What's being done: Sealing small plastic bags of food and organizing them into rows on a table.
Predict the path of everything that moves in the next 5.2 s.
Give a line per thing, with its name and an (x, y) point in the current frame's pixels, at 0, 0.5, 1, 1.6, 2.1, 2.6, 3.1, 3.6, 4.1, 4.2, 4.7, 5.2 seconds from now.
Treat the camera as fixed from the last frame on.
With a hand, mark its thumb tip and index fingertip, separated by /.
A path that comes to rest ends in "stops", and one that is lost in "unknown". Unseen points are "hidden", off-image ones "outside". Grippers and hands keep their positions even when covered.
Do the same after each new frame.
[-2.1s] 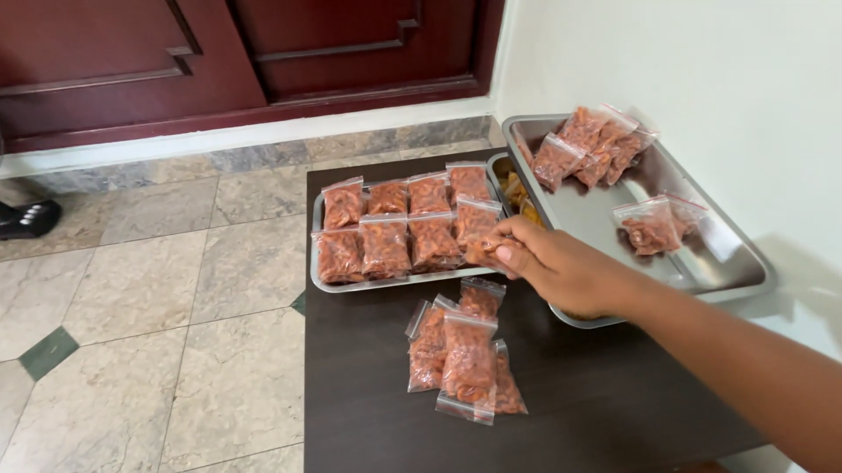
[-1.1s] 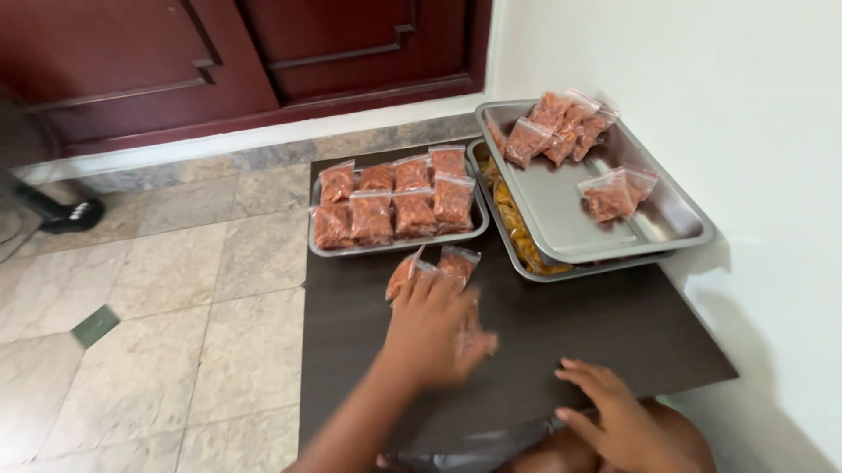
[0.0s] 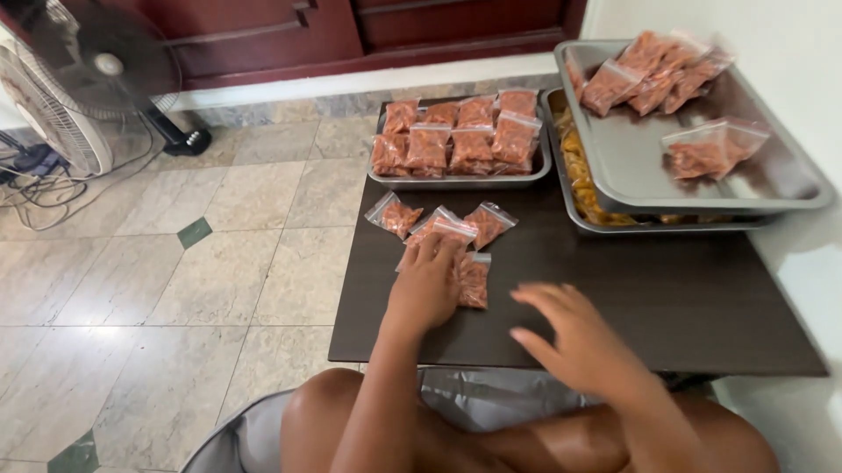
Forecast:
small zip bag of orange snacks: (472, 281) (513, 290) (491, 291) (507, 309) (521, 317) (518, 306) (496, 291) (513, 318) (570, 306) (583, 302) (701, 264) (695, 260)
small zip bag of orange snacks: (447, 236) (428, 236) (430, 245) (430, 245) (430, 245) (430, 245) (430, 245) (430, 245) (430, 245) (433, 247) (431, 244) (508, 319)
left hand: (452, 279)/(457, 245) (454, 281)/(446, 256) (493, 303)/(482, 297) (503, 309)/(506, 316) (514, 334)/(514, 314) (513, 323)/(499, 295) (488, 305)/(495, 297) (513, 316)/(505, 300) (451, 269)/(431, 251) (445, 273)/(418, 243) (426, 266)/(416, 242) (498, 298)/(497, 319)
right hand: (519, 337)/(515, 304) (518, 318)/(528, 309) (523, 313)/(519, 289) (529, 316)/(534, 286) (536, 325)/(542, 314) (539, 326)/(542, 314) (552, 306)/(548, 302) (534, 327)/(544, 296) (590, 308)/(604, 284) (601, 299)/(616, 278) (695, 283)/(687, 268) (537, 337)/(532, 305)

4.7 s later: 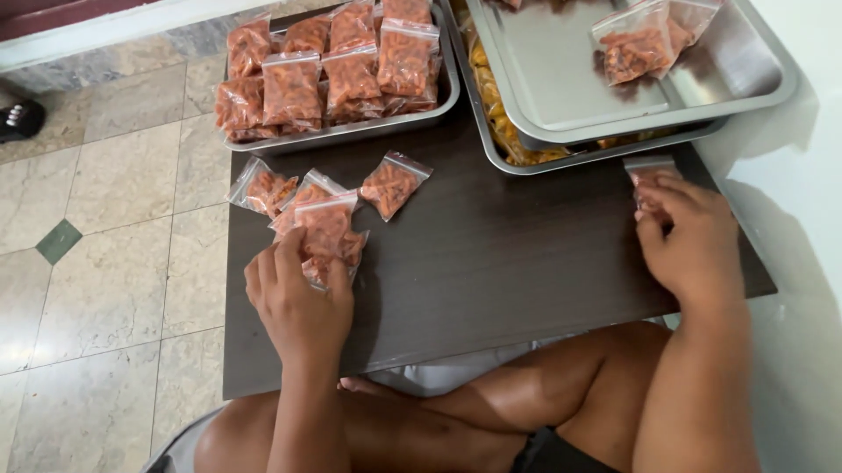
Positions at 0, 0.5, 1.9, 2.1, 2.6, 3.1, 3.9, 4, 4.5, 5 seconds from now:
small zip bag of orange snacks: (325, 230) (438, 308) (301, 319) (273, 319) (442, 335) (446, 337) (497, 267) (537, 268) (691, 256) (699, 264)
small zip bag of orange snacks: (345, 255) (345, 255) (345, 255) (345, 255) (345, 255) (345, 255) (336, 259) (328, 266) (360, 278) (454, 347)
left hand: (325, 259)/(302, 233) (420, 287)/(426, 308) (282, 321)/(305, 304) (261, 324)/(282, 309) (435, 328)/(438, 314) (459, 336)/(436, 304) (350, 292)/(320, 280) (343, 294)/(317, 290) (358, 308)/(350, 292) (433, 327)/(433, 348)
right hand: (648, 208)/(638, 192) (477, 321)/(466, 279) (409, 351)/(410, 278) outside/(347, 431) (472, 336)/(466, 284) (477, 339)/(485, 284) (499, 299)/(501, 296) (542, 303)/(540, 302) (675, 287)/(674, 259) (471, 344)/(468, 349)

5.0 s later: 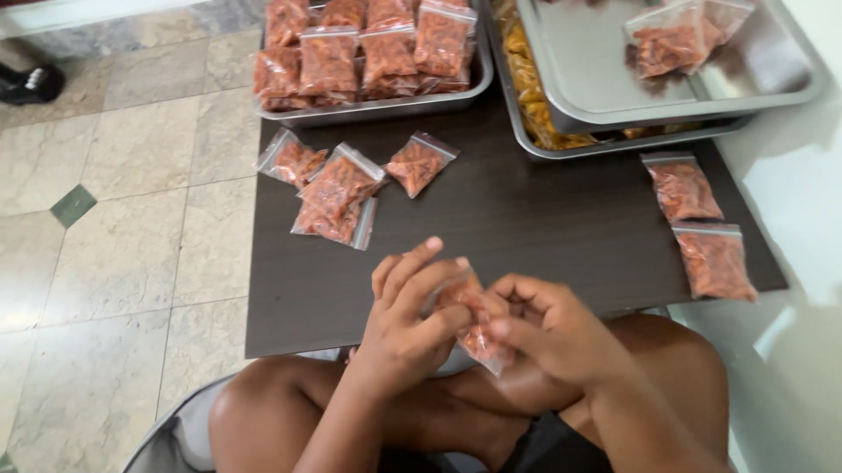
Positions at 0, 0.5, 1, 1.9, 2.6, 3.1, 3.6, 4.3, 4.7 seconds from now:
small zip bag of orange snacks: (476, 322) (476, 273) (476, 273) (486, 340) (478, 267) (603, 202) stops
small zip bag of orange snacks: (342, 181) (342, 181) (342, 181) (342, 181) (342, 181) (342, 181) (366, 206) (385, 279) (481, 283)
small zip bag of orange snacks: (331, 221) (331, 221) (331, 221) (331, 221) (331, 221) (334, 223) (357, 247) (325, 211) (325, 211)
left hand: (460, 298)/(457, 320) (489, 298)/(477, 286) (474, 301)/(467, 282) (467, 308)/(469, 301) (346, 258)/(343, 223) (372, 266)/(344, 240) (362, 269)/(341, 229) (367, 284)/(358, 240) (471, 306)/(467, 306)
right hand: (494, 319)/(488, 326) (475, 310)/(496, 282) (469, 286)/(487, 276) (495, 302)/(494, 307) (513, 303)/(505, 272) (603, 222)/(603, 222) (550, 253)/(537, 243) (479, 332)/(466, 276) (494, 299)/(506, 253)

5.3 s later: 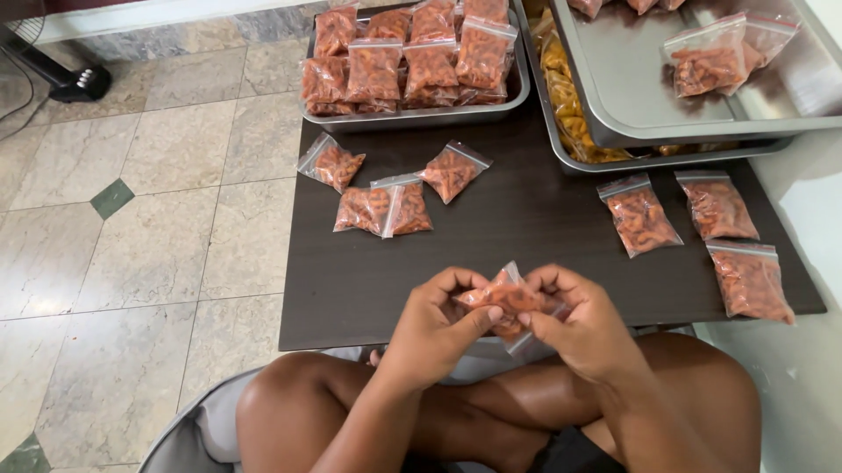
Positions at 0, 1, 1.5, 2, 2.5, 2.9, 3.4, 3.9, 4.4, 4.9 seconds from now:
small zip bag of orange snacks: (639, 215) (639, 215) (639, 215) (635, 206) (659, 208) (663, 199) (658, 204) stops
small zip bag of orange snacks: (513, 307) (510, 285) (543, 239) (580, 212) stops
small zip bag of orange snacks: (364, 212) (364, 212) (367, 208) (364, 252) (370, 265) (361, 254) (511, 309) (481, 292) (529, 291) (518, 289)
left hand: (501, 312)/(489, 290) (505, 302)/(501, 300) (399, 259)/(383, 227) (380, 271)/(357, 249) (386, 293)/(362, 271) (364, 276)/(356, 256) (491, 305)/(480, 280) (460, 279)/(448, 265) (525, 338)/(515, 301) (472, 290)/(467, 258)
right hand: (521, 312)/(523, 292) (522, 302)/(548, 247) (529, 277)/(531, 255) (608, 240)/(631, 209) (545, 268)/(565, 228) (625, 237)/(651, 191) (531, 285)/(532, 277) (525, 288)/(531, 255) (531, 292)/(529, 274) (530, 297)/(548, 251)

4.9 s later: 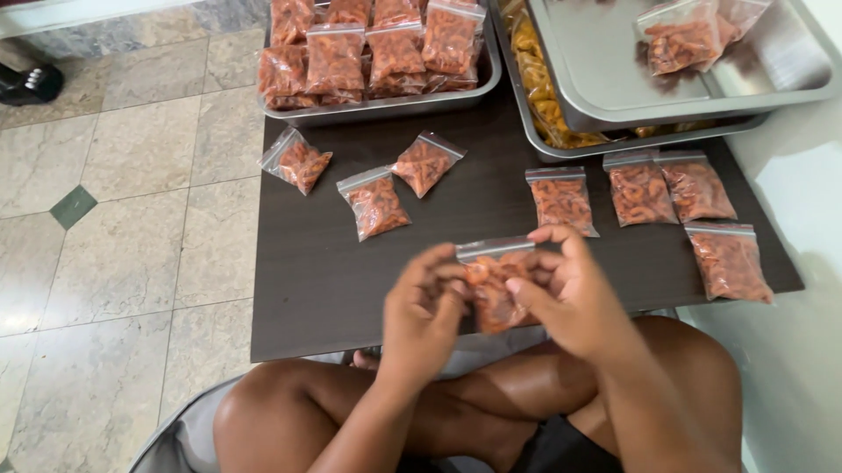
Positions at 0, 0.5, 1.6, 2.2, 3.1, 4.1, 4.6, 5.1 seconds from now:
small zip bag of orange snacks: (729, 261) (729, 261) hidden (722, 242) (746, 251) stops
small zip bag of orange snacks: (500, 281) (539, 259) (666, 266) stops
small zip bag of orange snacks: (374, 202) (374, 202) (374, 202) (374, 202) (374, 202) (394, 238) (484, 258) (474, 269)
left hand: (453, 285)/(446, 252) (397, 257)/(378, 227) (366, 252)/(346, 225) (363, 255)/(340, 226) (409, 256)/(381, 212) (403, 272)/(400, 261) (479, 296)/(479, 276) (467, 283)/(467, 278)
right hand: (513, 289)/(530, 240) (536, 293)/(534, 275) (666, 201)/(692, 178) (729, 223)/(714, 207) (572, 253)/(593, 202) (514, 291)/(514, 285) (488, 298)/(493, 255) (508, 304)/(504, 261)

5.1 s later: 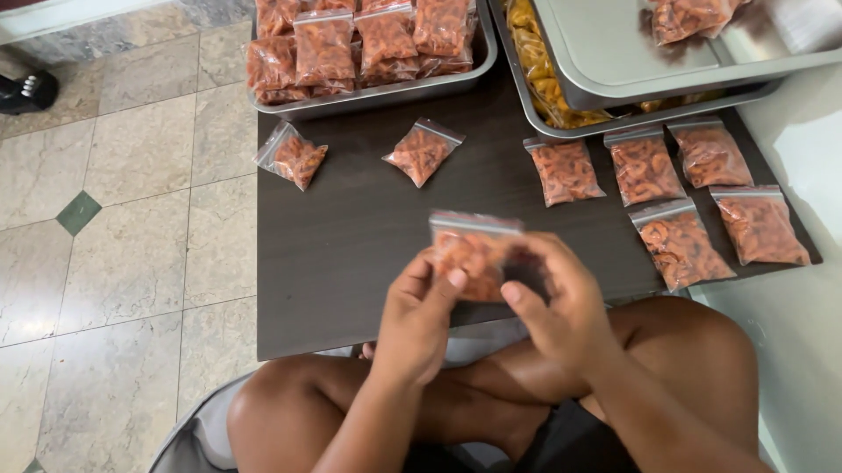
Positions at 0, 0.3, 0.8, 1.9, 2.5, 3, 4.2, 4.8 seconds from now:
small zip bag of orange snacks: (472, 256) (483, 275) (493, 282) (594, 238) stops
small zip bag of orange snacks: (422, 151) (422, 151) (422, 151) (422, 151) (443, 230) (456, 268) (453, 292) (458, 257)
left hand: (464, 271)/(465, 266) (482, 281)/(479, 274) (491, 308)/(474, 252) (367, 261)/(368, 241) (420, 266)/(432, 243) (454, 268)/(450, 249) (453, 294)/(434, 247) (451, 297)/(454, 282)
right hand: (507, 290)/(503, 247) (504, 286)/(504, 273) (503, 310)/(514, 229) (398, 231)/(402, 178) (450, 251)/(459, 222) (492, 292)/(496, 218) (472, 310)/(464, 263) (509, 264)/(491, 240)

